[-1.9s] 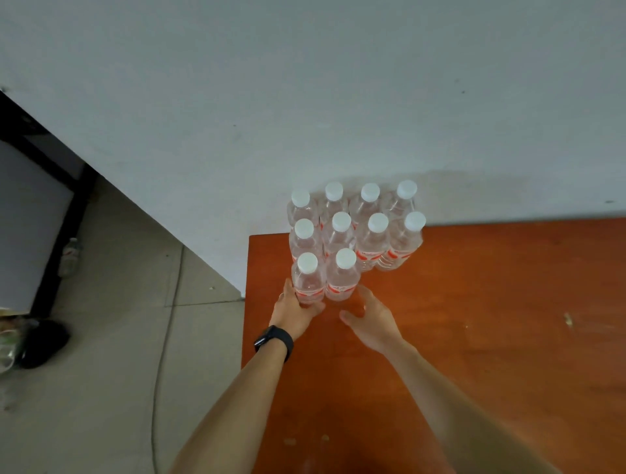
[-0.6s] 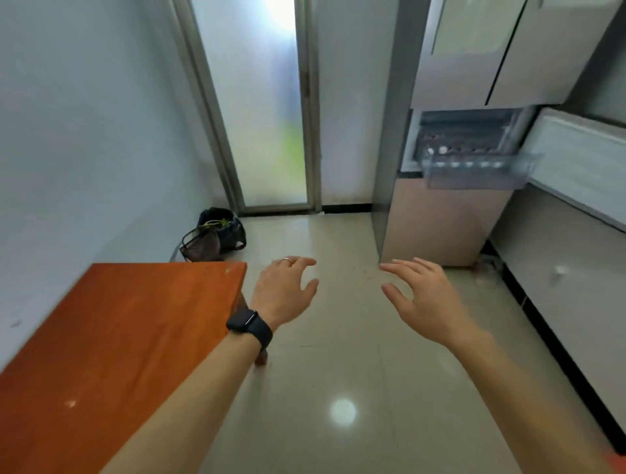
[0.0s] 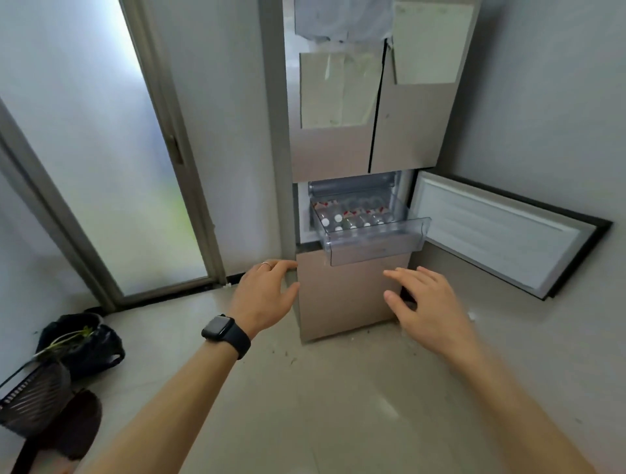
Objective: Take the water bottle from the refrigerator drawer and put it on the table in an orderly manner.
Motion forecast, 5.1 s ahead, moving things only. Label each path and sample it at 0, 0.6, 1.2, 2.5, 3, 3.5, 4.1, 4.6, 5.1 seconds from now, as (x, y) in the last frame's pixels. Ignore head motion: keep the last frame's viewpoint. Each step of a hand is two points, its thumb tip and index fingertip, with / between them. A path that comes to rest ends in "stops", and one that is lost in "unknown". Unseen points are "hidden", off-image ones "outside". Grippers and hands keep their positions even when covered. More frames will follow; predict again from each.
clear water bottle with red label: (322, 214) (322, 214) (322, 214) (330, 203) (352, 205) (367, 207) (363, 210) (361, 213) (326, 201)
clear water bottle with red label: (335, 211) (335, 211) (335, 211) (355, 204) (374, 211) (379, 211) (378, 211) (379, 215) (356, 193)
left hand: (297, 282)/(294, 262) (346, 221)/(343, 212) (354, 221)/(348, 218) (333, 201)/(327, 210) (346, 191)/(340, 194) (368, 196)/(361, 196) (374, 210)/(355, 198) (371, 216)/(362, 204) (342, 199)/(325, 189)
right hand: (387, 293)/(386, 271) (394, 227)/(392, 218) (365, 218)/(361, 215) (361, 200)/(364, 213) (382, 194)/(389, 203) (375, 190)/(382, 194) (382, 206)/(384, 196) (378, 215)/(377, 204) (360, 195)/(356, 177)

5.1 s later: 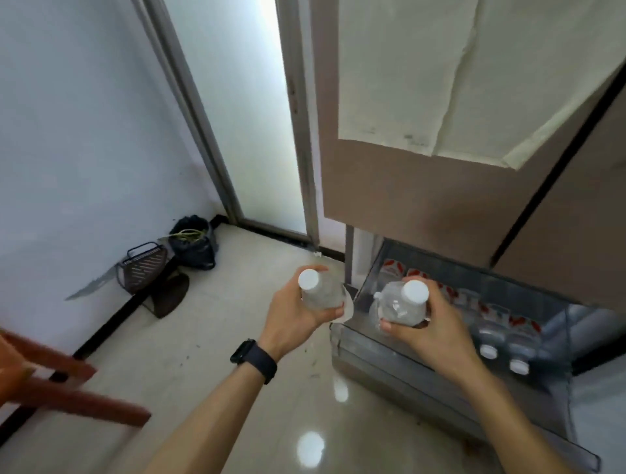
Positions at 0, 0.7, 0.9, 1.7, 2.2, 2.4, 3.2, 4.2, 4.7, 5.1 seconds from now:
clear water bottle with red label: (322, 291) outside hidden hidden outside outside outside outside outside outside
clear water bottle with red label: (400, 304) outside outside outside outside outside outside outside outside outside
left hand: (343, 310)/(325, 272) outside outside outside outside outside outside outside outside outside
right hand: (383, 326)/(401, 285) outside outside outside outside outside outside outside outside outside

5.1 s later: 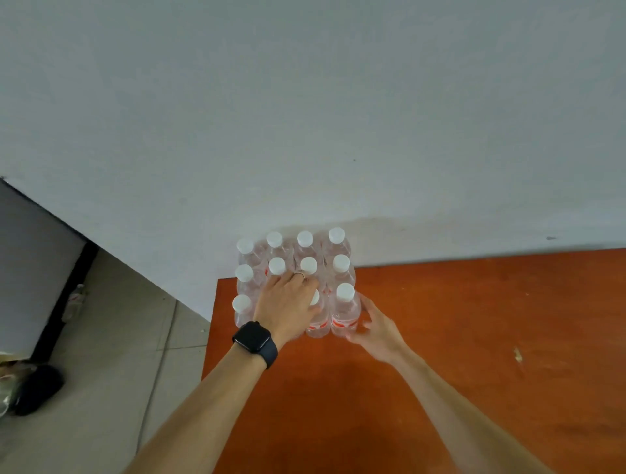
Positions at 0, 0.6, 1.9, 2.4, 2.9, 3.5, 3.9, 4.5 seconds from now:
left hand: (321, 295)/(315, 280) (511, 363)/(514, 340) unknown
right hand: (338, 336)/(353, 291) (619, 454)/(615, 410) unknown

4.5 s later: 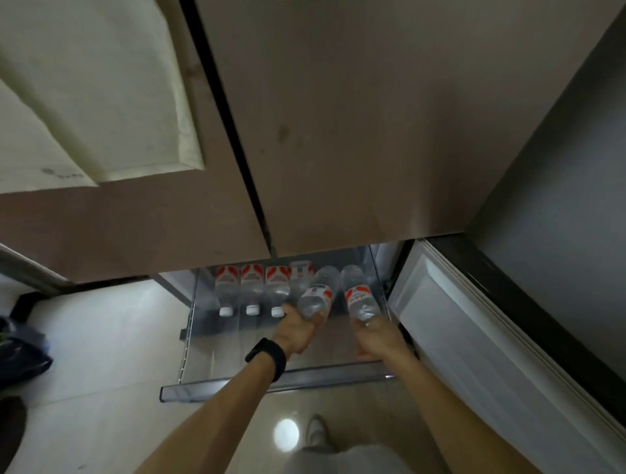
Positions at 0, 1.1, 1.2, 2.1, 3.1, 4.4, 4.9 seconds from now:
clear water bottle with red label: (318, 295) (310, 322) (309, 322) (284, 318) hidden hidden hidden
clear water bottle with red label: (359, 296) (350, 319) (351, 319) (360, 319) hidden hidden hidden
left hand: (322, 307)/(300, 308) (319, 315)/(308, 305) (320, 321)/(310, 301) (302, 334)/(286, 298) unknown
right hand: (352, 312)/(356, 329) (339, 320)/(347, 300) (332, 334)/(343, 303) (348, 336)/(357, 297) unknown

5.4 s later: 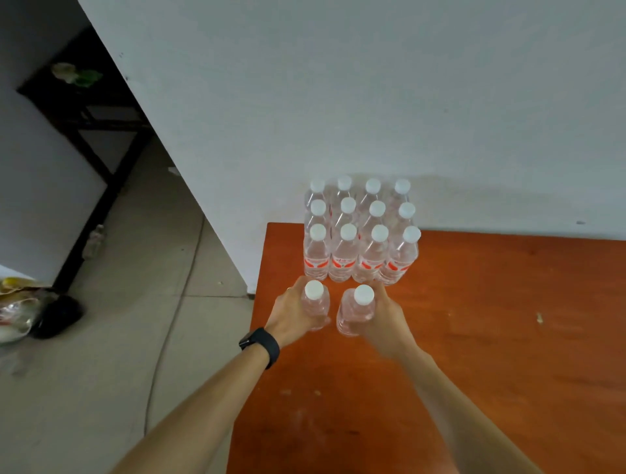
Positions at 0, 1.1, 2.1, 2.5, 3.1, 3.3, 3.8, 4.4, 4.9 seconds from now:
clear water bottle with red label: (315, 305) (313, 298) (316, 278) (313, 279) (313, 279) (313, 279) hidden hidden hidden
clear water bottle with red label: (356, 310) (352, 299) (347, 278) (342, 279) (342, 279) (342, 279) hidden hidden hidden
left hand: (333, 315)/(318, 282) (324, 316)/(304, 292) (325, 294)/(309, 278) (315, 307)/(298, 282) (456, 364)/(458, 339) outside unknown
right hand: (348, 319)/(360, 283) (340, 319)/(356, 289) (339, 299)/(349, 270) (357, 312)/(371, 281) (556, 442)/(553, 407) outside unknown

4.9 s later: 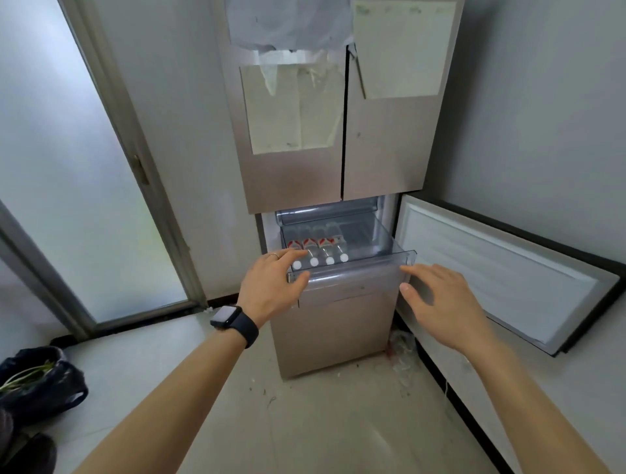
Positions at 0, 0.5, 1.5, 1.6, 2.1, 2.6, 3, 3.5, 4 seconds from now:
clear water bottle with red label: (326, 248) (326, 248) (328, 250) (330, 251) (330, 252) (344, 242) (342, 242) (342, 242) (331, 234)
clear water bottle with red label: (339, 246) (339, 246) (341, 247) (344, 247) (359, 244) (361, 238) (358, 235) (357, 241) (363, 232)
left hand: (308, 270)/(307, 250) (338, 253)/(333, 242) (330, 244)/(331, 253) (330, 240)/(332, 254) (333, 251)/(316, 258) (345, 234)/(337, 228) (349, 237)/(341, 231) (354, 241)/(343, 234) (344, 237)/(331, 224)
right hand: (405, 283)/(401, 267) (391, 243)/(387, 236) (339, 250)/(339, 254) (338, 245)/(340, 253) (367, 237)/(372, 244) (362, 229)/(367, 231) (358, 234)/(355, 228) (352, 246)/(351, 235) (359, 230)/(360, 218)

